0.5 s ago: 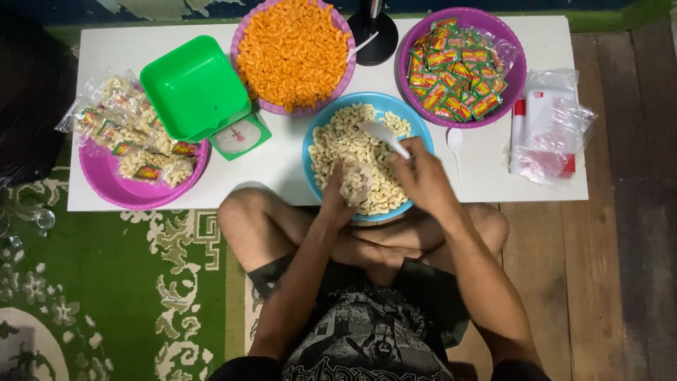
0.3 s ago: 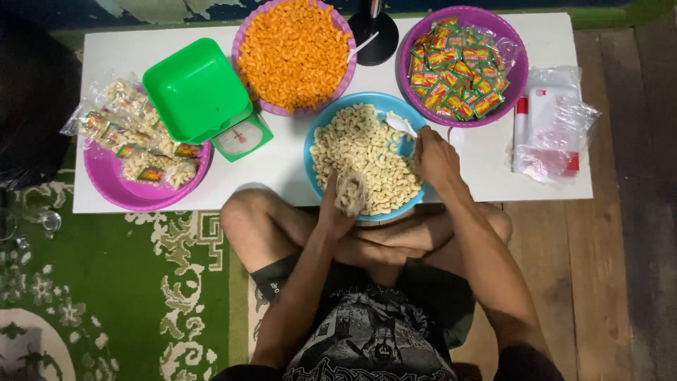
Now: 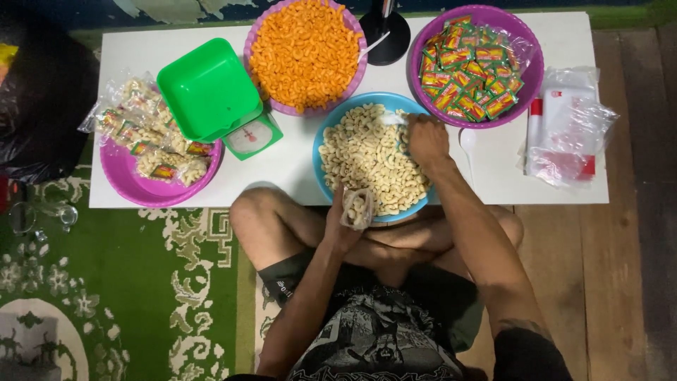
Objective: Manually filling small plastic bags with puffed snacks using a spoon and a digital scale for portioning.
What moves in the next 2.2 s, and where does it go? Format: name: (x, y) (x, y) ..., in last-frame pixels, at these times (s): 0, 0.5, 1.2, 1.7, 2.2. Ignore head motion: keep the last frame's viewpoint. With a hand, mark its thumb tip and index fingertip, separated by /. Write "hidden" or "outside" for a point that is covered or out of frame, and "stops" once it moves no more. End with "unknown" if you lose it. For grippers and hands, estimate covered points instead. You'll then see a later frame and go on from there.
small clear plastic bag of puffed snacks: (357, 208) (352, 193) (367, 162) (381, 164) (379, 173)
white plastic spoon: (400, 120) (397, 137) (415, 140) (407, 157) (397, 156)
left hand: (338, 179)/(360, 187) (332, 169)/(356, 171) (340, 137)/(361, 145) (366, 150)/(377, 142) (361, 145)/(366, 157)
right hand: (410, 131)/(413, 122) (406, 141)/(409, 142) (432, 146)/(433, 152) (424, 159)/(428, 161) (422, 161)/(422, 165)

